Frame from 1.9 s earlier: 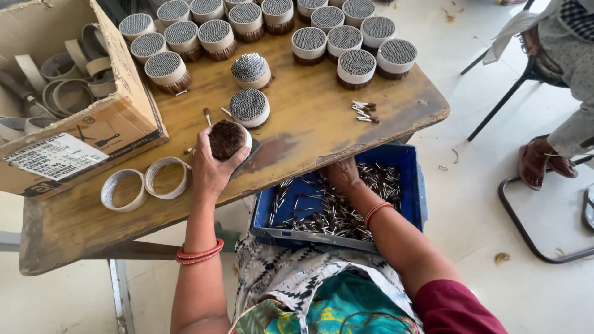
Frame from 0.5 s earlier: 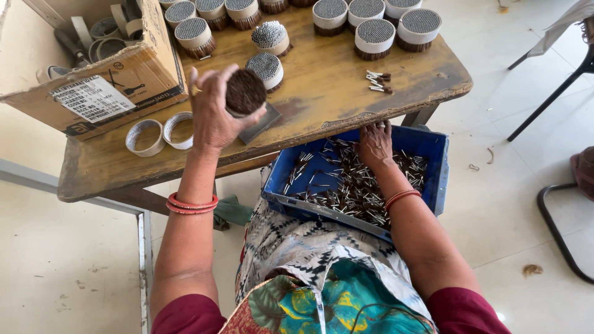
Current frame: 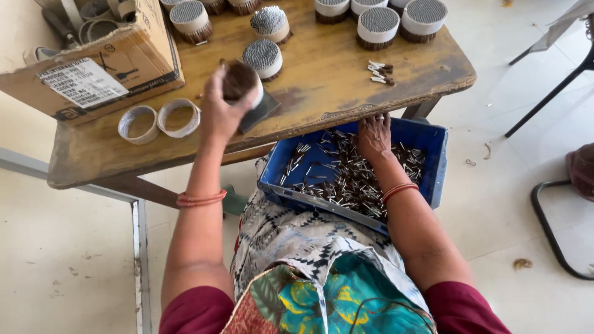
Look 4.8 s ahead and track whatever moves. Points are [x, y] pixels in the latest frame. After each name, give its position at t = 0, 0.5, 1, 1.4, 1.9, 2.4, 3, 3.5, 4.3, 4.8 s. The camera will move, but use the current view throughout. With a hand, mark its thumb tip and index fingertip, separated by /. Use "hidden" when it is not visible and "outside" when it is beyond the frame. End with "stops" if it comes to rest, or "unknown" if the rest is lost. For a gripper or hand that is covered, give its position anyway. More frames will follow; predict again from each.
white-banded bundle of brown brush heads: [241, 84] [241, 95] [234, 76] [242, 86] [239, 79] [232, 83] [240, 93] [250, 97] [247, 90] [244, 91]
left hand: [252, 85]/[218, 55] [258, 104]/[230, 73] [261, 98]/[228, 57] [262, 97]/[214, 60] [246, 81]/[213, 49] [248, 92]/[209, 62] [255, 97]/[224, 61] [262, 105]/[241, 76] [261, 100]/[236, 68] [259, 105]/[222, 66]
right hand: [353, 138]/[361, 112] [351, 134]/[360, 109] [343, 144]/[354, 114] [338, 142]/[349, 105] [343, 141]/[356, 106] [346, 143]/[358, 106] [346, 145]/[356, 109] [348, 145]/[361, 108] stops

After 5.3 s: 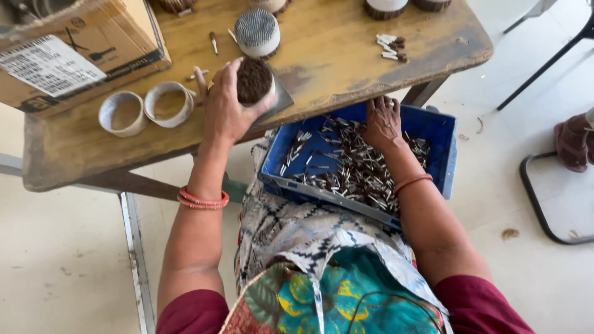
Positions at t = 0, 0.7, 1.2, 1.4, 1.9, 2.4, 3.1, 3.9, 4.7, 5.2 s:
white-banded bundle of brown brush heads: [254, 83] [254, 95] [249, 82] [254, 91] [245, 84] [248, 80] [256, 80] [253, 81] [248, 83] [255, 80]
left hand: [274, 95]/[237, 55] [273, 110]/[240, 66] [270, 102]/[224, 58] [273, 104]/[243, 62] [265, 96]/[222, 60] [262, 93]/[219, 58] [267, 81]/[225, 46] [272, 92]/[234, 60] [269, 99]/[226, 62] [266, 86]/[223, 54]

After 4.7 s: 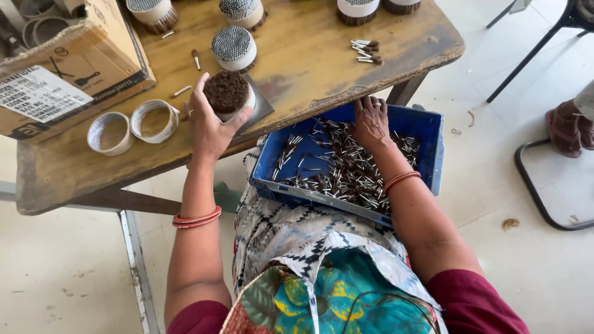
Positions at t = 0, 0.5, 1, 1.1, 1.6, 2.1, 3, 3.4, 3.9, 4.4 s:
white-banded bundle of brown brush heads: [229, 96] [234, 93] [235, 99] [201, 77] [242, 103] [228, 98] [242, 104] [236, 103] [266, 160] [275, 168]
blue plastic crate of brush heads: [348, 160] [348, 160] [348, 160] [348, 160] [348, 160] [348, 160] [348, 160] [348, 160] [360, 172] [362, 169]
left hand: [251, 110]/[207, 78] [244, 97]/[202, 70] [258, 110]/[220, 70] [243, 97]/[193, 53] [262, 117]/[225, 79] [249, 111]/[204, 81] [263, 118]/[227, 81] [256, 106]/[216, 80] [238, 167]/[261, 129] [283, 191]/[263, 136]
right hand: [347, 126]/[357, 95] [350, 128]/[355, 98] [348, 127]/[354, 96] [348, 128]/[355, 96] [349, 128]/[356, 97] [351, 127]/[359, 96] [350, 127]/[357, 97] [350, 129]/[355, 95] [341, 141]/[341, 114] [312, 160]/[298, 158]

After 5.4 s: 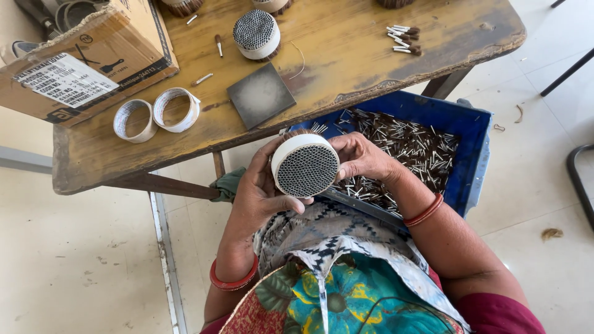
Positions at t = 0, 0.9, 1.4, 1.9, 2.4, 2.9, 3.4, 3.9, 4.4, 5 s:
white-banded bundle of brown brush heads: [304, 164] outside stops
white-banded brush bundle with uneven ferrules: [257, 35] [257, 35] [363, 25] outside stops
white tape ring with loose end: [176, 109] [176, 109] [176, 109] [176, 109] [176, 109] [179, 112] [331, 86] [325, 60] stops
left hand: [303, 207]/[287, 136] [313, 42]/outside [367, 57]/[371, 3] [390, 44]/[398, 3] [253, 154]/[254, 146] [195, 135]/[174, 126] [348, 117]/[343, 86] [360, 125]/[358, 105] [339, 128]/[333, 117] [349, 175]/[352, 125]
right hand: [337, 178]/[319, 161] [329, 163]/[314, 158] [329, 171]/[314, 165] [327, 182]/[313, 175] [332, 176]/[324, 167] [332, 184]/[326, 175] [326, 185]/[319, 178] [349, 158]/[351, 153] [372, 136]/[394, 124] [353, 154]/[357, 136]

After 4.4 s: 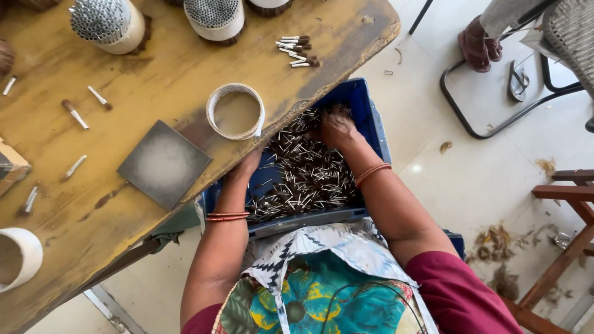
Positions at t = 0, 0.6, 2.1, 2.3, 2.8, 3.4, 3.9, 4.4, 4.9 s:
handful of small brush heads: hidden hidden [312, 151] [307, 158] [304, 152] [308, 150] [294, 144] [298, 150] [299, 151]
left hand: [270, 140]/[258, 128] [298, 187]/[282, 135] [322, 163]/[321, 146] [305, 139]/[315, 143] [320, 169]/[315, 150] [320, 166]/[312, 151] [309, 147]/[308, 138] [302, 140]/[309, 139] [314, 162]/[310, 147]
right hand: [306, 138]/[322, 117] [295, 167]/[291, 143] [321, 144]/[317, 137] [314, 146]/[311, 131] [312, 156]/[307, 146] [312, 153]/[306, 137] [305, 152]/[302, 138] [311, 149]/[303, 140] [307, 152]/[299, 146]

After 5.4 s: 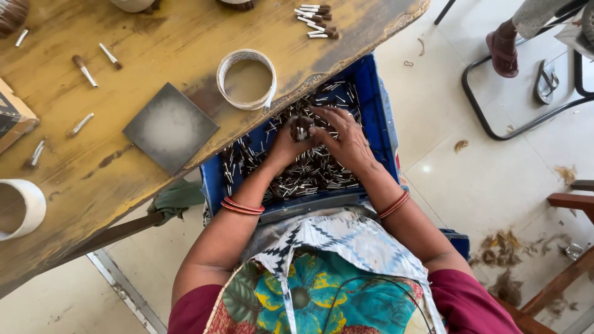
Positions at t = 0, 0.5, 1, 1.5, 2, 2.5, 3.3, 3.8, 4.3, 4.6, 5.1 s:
handful of small brush heads: [302, 128] [291, 139] [292, 137] [282, 129] [290, 138] [282, 140] [298, 132] [294, 137] [286, 127] [283, 134] [286, 127]
left hand: [315, 137]/[311, 122] [297, 119]/[305, 119] [302, 142]/[298, 128] [295, 127]/[293, 120] [294, 123]/[302, 123] [278, 111]/[284, 111] [304, 138]/[298, 116] [295, 125]/[299, 123] [297, 135]/[298, 125] [289, 121]/[296, 119] [302, 141]/[301, 127]
right hand: [312, 132]/[311, 112] [307, 143]/[304, 133] [298, 154]/[295, 126] [301, 154]/[298, 143] [307, 146]/[302, 138] [294, 175]/[286, 135] [301, 150]/[299, 121] [313, 142]/[307, 134] [307, 156]/[293, 144] [301, 158]/[296, 141] [305, 148]/[297, 134]

